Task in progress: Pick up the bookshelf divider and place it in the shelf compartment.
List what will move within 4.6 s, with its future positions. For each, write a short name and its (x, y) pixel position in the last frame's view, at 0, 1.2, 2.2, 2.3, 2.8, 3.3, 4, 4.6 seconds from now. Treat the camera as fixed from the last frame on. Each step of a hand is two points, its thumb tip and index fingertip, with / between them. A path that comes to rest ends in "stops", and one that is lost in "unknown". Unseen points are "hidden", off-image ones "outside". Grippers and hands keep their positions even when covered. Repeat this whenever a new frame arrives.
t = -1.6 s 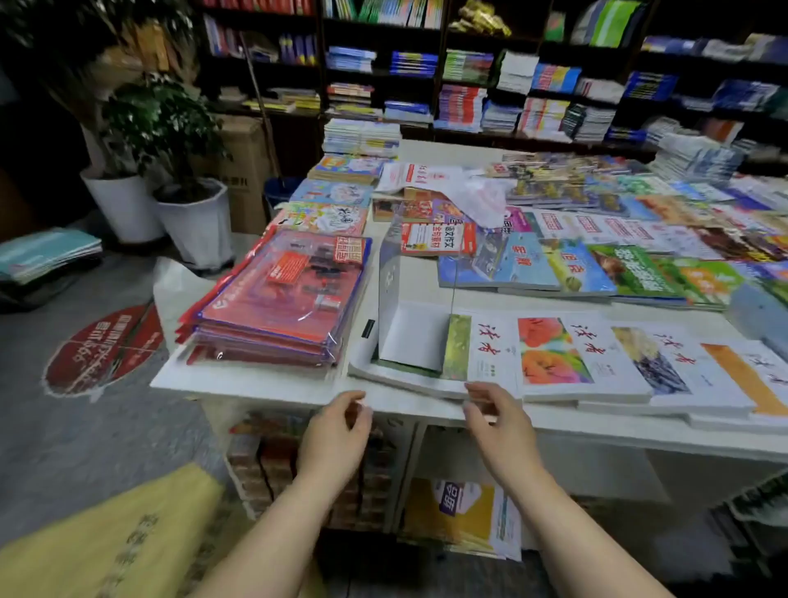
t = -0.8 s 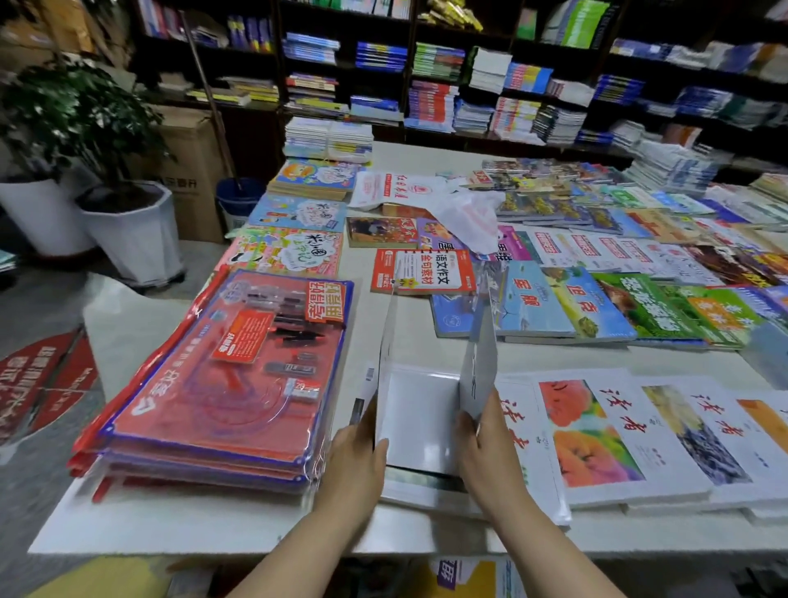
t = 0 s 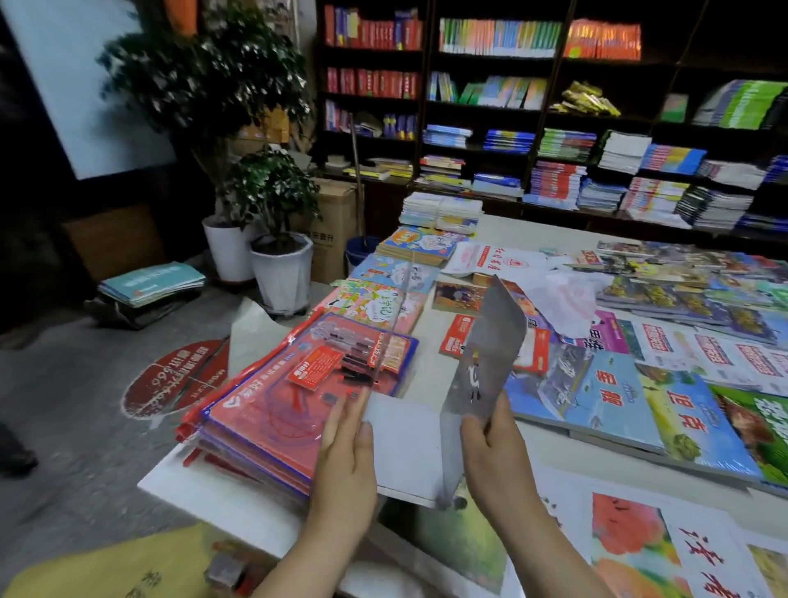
white metal bookend with horse cutout: (389, 358) (49, 199) (322, 149) (338, 145) (391, 138) (442, 135) (501, 137) (569, 139)
white metal bookend with horse cutout: (479, 385) (110, 217) (335, 153) (350, 148) (402, 141) (452, 137) (504, 134) (574, 134)
left hand: (362, 418)/(358, 377) (58, 240)/(43, 212) (319, 169)/(320, 158) (335, 164)/(336, 154) (387, 155)/(388, 146) (435, 154)/(438, 139) (492, 153)/(499, 142) (560, 157)/(567, 143)
right hand: (465, 410)/(453, 369) (99, 232)/(119, 207) (335, 164)/(334, 150) (351, 160)/(347, 147) (401, 152)/(400, 138) (450, 141)/(458, 129) (506, 139)/(509, 122) (577, 141)/(578, 124)

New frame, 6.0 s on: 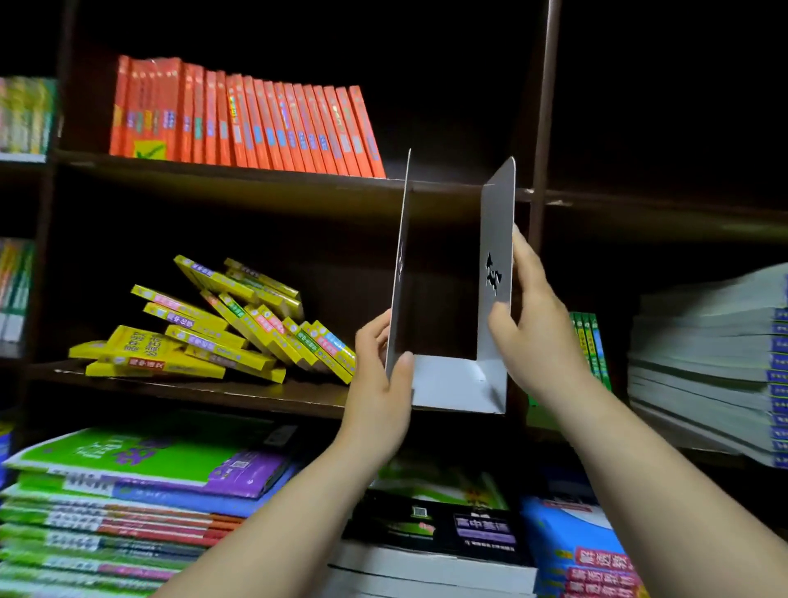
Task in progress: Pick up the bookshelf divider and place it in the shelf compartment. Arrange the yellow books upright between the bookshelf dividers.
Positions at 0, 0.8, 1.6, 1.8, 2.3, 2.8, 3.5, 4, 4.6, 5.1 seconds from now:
white metal bookend with horse cutout: (400, 290) (410, 329) (409, 322) (414, 324) (415, 313) stops
white metal bookend with horse cutout: (495, 290) (489, 330) (474, 325) stops
bunch of four small yellow books: (246, 282) (246, 282) (246, 282) (246, 282) (246, 282) (246, 282) (228, 278) (254, 283) (257, 266) (347, 291)
left hand: (407, 350)/(407, 317) (435, 421)/(403, 334) (411, 363)/(402, 347) (409, 359)/(407, 357) (368, 365)/(371, 359) (199, 335)/(195, 303) (175, 354)/(172, 340) (172, 340)/(175, 337) (202, 322)/(177, 272) (330, 288)/(323, 275)
right hand: (490, 299)/(505, 215) (482, 356)/(507, 294) (462, 387)/(466, 351) (457, 377)/(447, 335) (444, 382)/(448, 369) (293, 331)/(309, 296) (223, 298)/(259, 270) (269, 312)/(284, 291) (269, 302)/(286, 257) (331, 329)/(353, 294)

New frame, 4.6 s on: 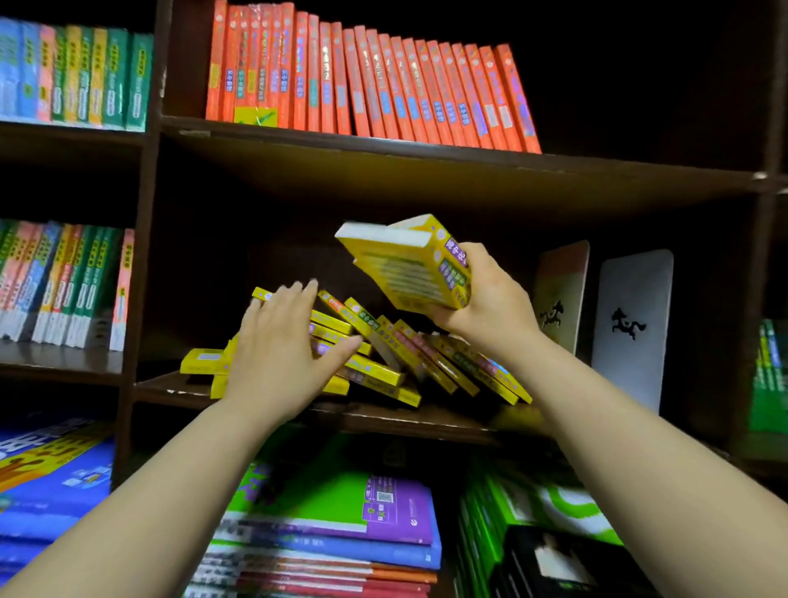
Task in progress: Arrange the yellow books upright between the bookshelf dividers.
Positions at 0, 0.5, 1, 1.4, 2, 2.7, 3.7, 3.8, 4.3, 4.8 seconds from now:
white metal bookend with horse cutout: (560, 308) (560, 308) (560, 308) (560, 308) (560, 308) (560, 308) (556, 318) (556, 318) (544, 321) (543, 313)
bunch of four small yellow books: (410, 264) (536, 296) (541, 355) (548, 366) (557, 368) (694, 331) (591, 347) (590, 346) (586, 345) (584, 342)
left hand: (356, 332)/(315, 270) (523, 293)/(485, 274) (539, 364)/(537, 325) (548, 346)/(543, 329) (571, 344)/(558, 327) (571, 343)/(530, 309) (574, 374)/(557, 331) (571, 374)/(557, 332) (543, 367)/(529, 342) (540, 353)/(530, 313)
right hand: (426, 307)/(442, 253) (530, 343)/(542, 300) (537, 398)/(583, 311) (554, 378)/(605, 320) (561, 391)/(597, 317) (675, 353)/(746, 296) (568, 368)/(618, 348) (568, 360)/(620, 345) (568, 358)/(625, 336) (568, 358)/(621, 338)

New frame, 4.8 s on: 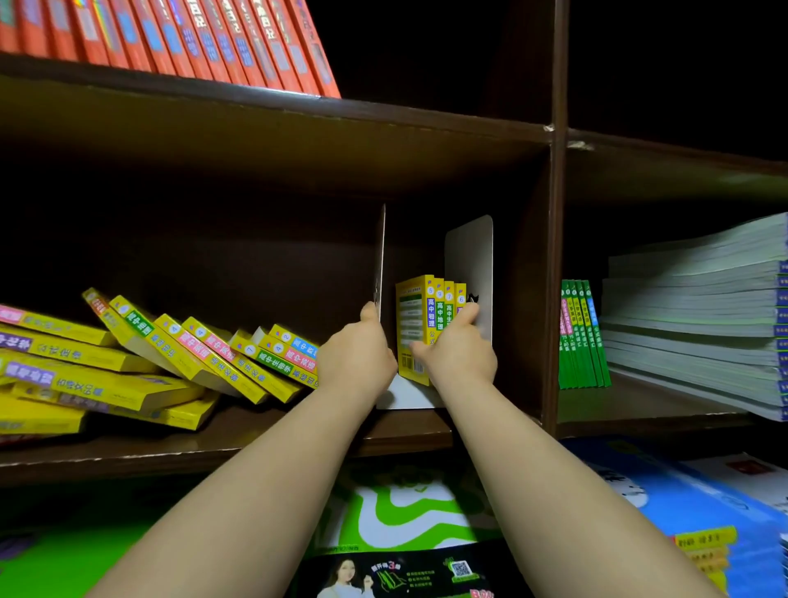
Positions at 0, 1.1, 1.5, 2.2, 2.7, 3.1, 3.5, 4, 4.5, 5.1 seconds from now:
white metal bookend with horse cutout: (380, 293) (367, 303) (367, 303) (368, 304) (369, 301) (366, 299) (359, 307) (362, 310) (362, 310) (359, 304)
white metal bookend with horse cutout: (474, 290) (474, 290) (469, 280) (473, 271) (474, 267) (479, 266) (484, 277) stops
bunch of four small yellow books: (430, 321) (420, 332) (423, 335) (433, 340) (431, 338) (432, 339) (432, 341) (436, 341) (432, 340) (428, 339)
bunch of three small yellow books: (282, 354) (282, 354) (282, 354) (282, 354) (282, 354) (282, 354) (282, 354) (239, 341) (198, 330) (229, 347)
left hand: (374, 339)/(365, 294) (376, 360)/(365, 320) (376, 360)/(370, 323) (381, 359)/(368, 318) (383, 359)/(368, 320) (352, 351)/(353, 332) (373, 350)/(350, 322) (346, 386)/(353, 346) (317, 393)/(316, 352) (351, 337)/(347, 337)
right hand: (412, 340)/(464, 312) (411, 338)/(415, 261) (401, 326)/(419, 278) (403, 319)/(413, 272) (405, 318)/(416, 276) (410, 315)/(423, 270) (414, 320)/(426, 275) (417, 320)/(426, 275) (415, 320)/(424, 271) (416, 328)/(427, 270)

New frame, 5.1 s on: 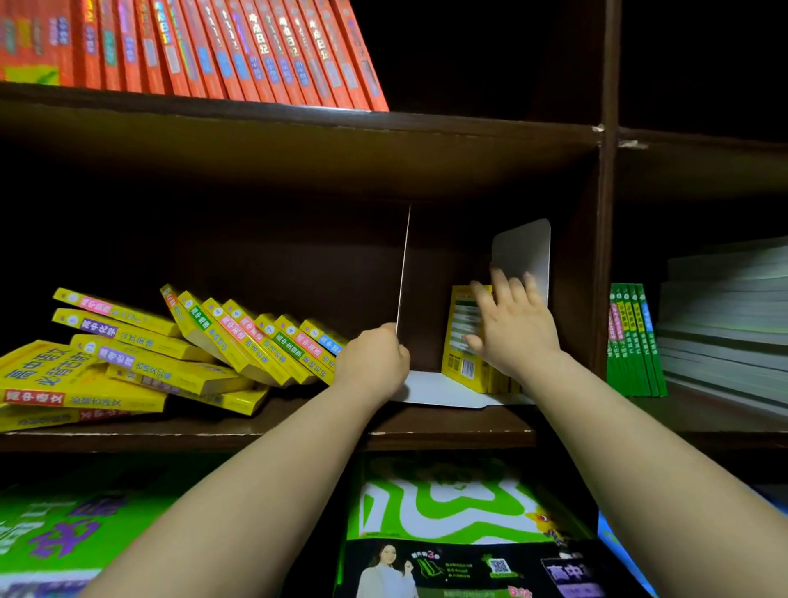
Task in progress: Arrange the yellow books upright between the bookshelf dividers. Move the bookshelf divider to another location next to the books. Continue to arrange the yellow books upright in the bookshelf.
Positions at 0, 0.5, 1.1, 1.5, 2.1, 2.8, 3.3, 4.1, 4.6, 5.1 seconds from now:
white metal bookend with horse cutout: (401, 306) (379, 284) (347, 285) (252, 317) outside outside outside hidden hidden hidden
bunch of four small yellow books: (469, 342) (471, 342) (464, 340) (501, 329) stops
left hand: (394, 337)/(390, 337) (368, 322)/(366, 324) (336, 326)/(335, 336) (242, 357)/(248, 369) unknown
right hand: (457, 329)/(469, 273) (453, 334)/(464, 280) (440, 331)/(450, 274) (425, 331)/(414, 298) outside outside outside outside (416, 376)/(424, 334) (408, 366)/(418, 342)

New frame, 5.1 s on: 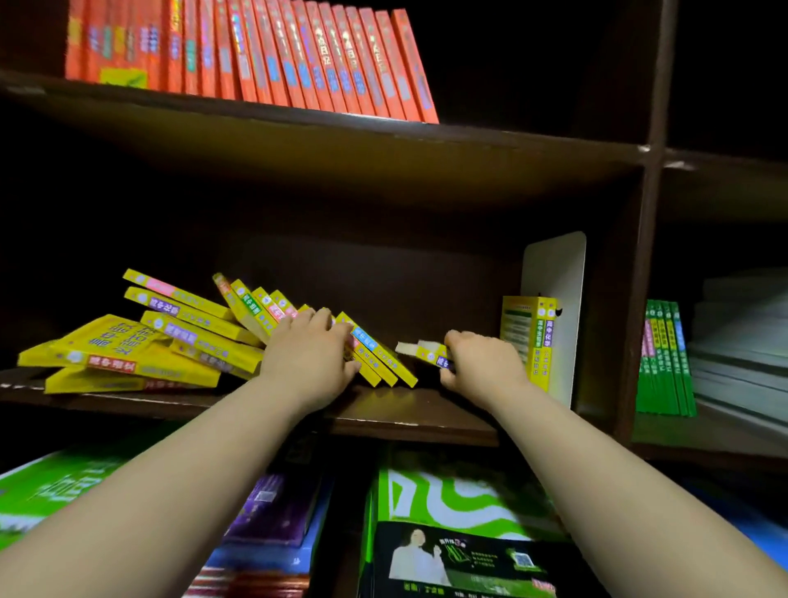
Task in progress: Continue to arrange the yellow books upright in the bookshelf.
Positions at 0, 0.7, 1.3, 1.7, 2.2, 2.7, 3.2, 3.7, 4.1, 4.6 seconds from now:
bunch of four small yellow books: (529, 339) (505, 346) (513, 341) stops
bunch of three small yellow books: (368, 351) (368, 351) (368, 351) (351, 344) (390, 309) (425, 332) (424, 337) (465, 337) (484, 342) (489, 343)
left hand: (363, 353)/(351, 310) (365, 341)/(336, 291) (353, 347)/(341, 283) (316, 336)/(299, 326) (344, 297)/(330, 254) (445, 316)/(424, 297) (450, 355)/(433, 318) (461, 361)/(470, 327) (488, 361)/(472, 315) (490, 362)/(474, 315)
right hand: (440, 364)/(450, 343) (507, 319)/(527, 281) (456, 329)/(470, 271) (349, 386)/(364, 307) (393, 340)/(413, 303) (403, 356)/(440, 289) (420, 370)/(435, 307) (463, 352)/(472, 303) (488, 352)/(505, 291) (521, 322)/(523, 269)

